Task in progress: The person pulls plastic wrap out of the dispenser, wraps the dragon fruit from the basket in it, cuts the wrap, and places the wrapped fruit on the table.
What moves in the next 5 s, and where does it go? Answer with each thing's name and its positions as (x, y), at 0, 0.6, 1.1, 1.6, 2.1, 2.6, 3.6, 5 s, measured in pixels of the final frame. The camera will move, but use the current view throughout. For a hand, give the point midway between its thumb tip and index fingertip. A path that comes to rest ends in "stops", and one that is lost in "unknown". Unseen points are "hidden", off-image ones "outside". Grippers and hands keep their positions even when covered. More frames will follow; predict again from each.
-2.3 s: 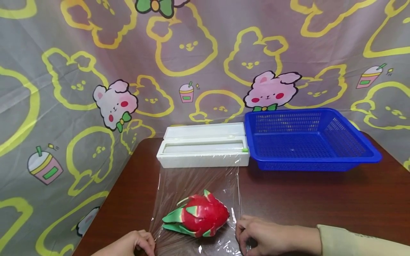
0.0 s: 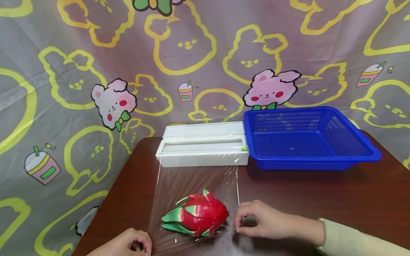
red and green dragon fruit: (199, 215) (199, 215) (199, 215) (198, 210) stops
clear plastic wrap sheet: (197, 196) (195, 194) (196, 191) (197, 189) stops
left hand: outside (149, 237) (162, 212) (175, 199) (181, 198) (183, 195) (185, 198) (187, 201)
right hand: (237, 233) (230, 225) (224, 212) (222, 203) (220, 200) stops

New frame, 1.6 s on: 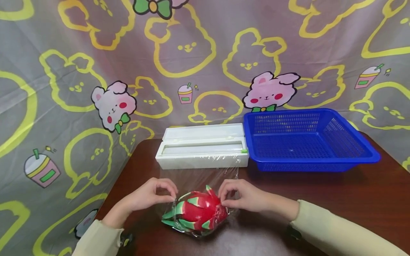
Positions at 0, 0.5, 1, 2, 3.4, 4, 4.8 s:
red and green dragon fruit: (198, 212) (197, 210) (198, 209) (198, 209) (199, 209) (198, 209) (199, 201)
left hand: (175, 201) (180, 200) (183, 197) (185, 200) (187, 203) (188, 201) (190, 194)
right hand: (222, 205) (220, 202) (220, 200) (221, 200) (221, 199) (221, 202) (216, 198)

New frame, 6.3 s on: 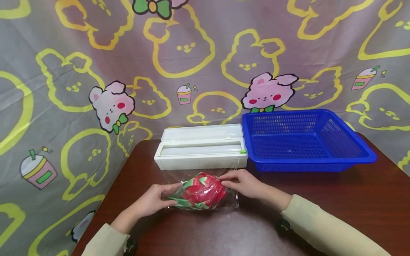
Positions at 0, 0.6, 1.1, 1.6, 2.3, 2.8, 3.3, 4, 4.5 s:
red and green dragon fruit: (200, 192) (200, 191) (200, 191) (201, 188) (203, 182) stops
left hand: (180, 195) (180, 194) (181, 192) (182, 190) (182, 184) (181, 186) (181, 186) (190, 185) (190, 182)
right hand: (220, 183) (221, 193) (221, 187) (221, 183) (222, 178) (221, 175) (210, 181) (212, 179) (213, 178)

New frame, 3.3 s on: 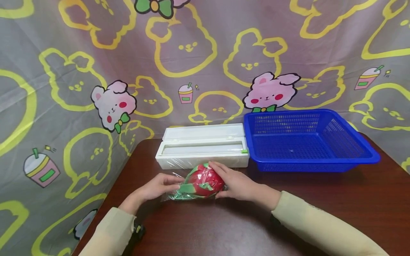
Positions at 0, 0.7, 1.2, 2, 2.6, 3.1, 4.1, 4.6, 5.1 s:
left hand: (182, 185) (191, 185) (191, 182) (191, 180) (190, 183) (189, 184) (188, 188) (187, 191) (184, 188)
right hand: (211, 180) (213, 179) (214, 177) (214, 175) (213, 177) (220, 178) (224, 179) (217, 181) (211, 184)

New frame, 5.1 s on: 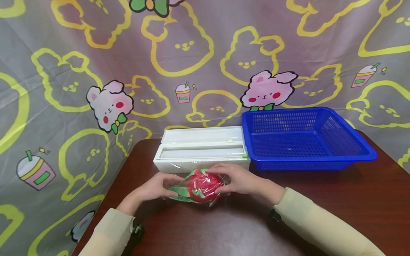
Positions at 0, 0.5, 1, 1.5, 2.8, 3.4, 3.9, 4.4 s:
blue plastic basket: (303, 139) (303, 139) (303, 139) (305, 139) (311, 138) (316, 137) stops
left hand: (182, 189) (189, 184) (187, 182) (192, 166) (219, 156) (230, 156) (240, 155) (241, 155)
right hand: (210, 183) (209, 183) (213, 175) (232, 157) (245, 159) (249, 159) stops

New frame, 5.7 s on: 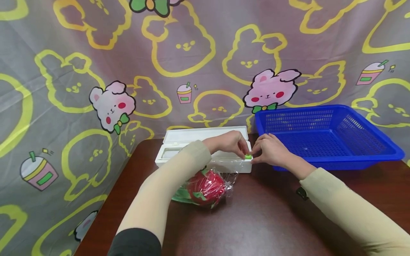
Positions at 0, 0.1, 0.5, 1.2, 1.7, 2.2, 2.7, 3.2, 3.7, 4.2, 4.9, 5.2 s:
green cutter slider: (249, 156) (249, 156) (248, 157) (248, 157) (248, 157) (245, 156) (242, 156) (239, 157) (234, 157) stops
left hand: (247, 158) (247, 157) (248, 157) (249, 158) (247, 158) (245, 158) (241, 158) (238, 158) (234, 158) stops
right hand: (251, 160) (251, 160) (251, 160) (251, 156) (250, 156) (249, 155) (250, 155) (249, 155) (250, 155) (249, 155) (244, 158) (243, 157)

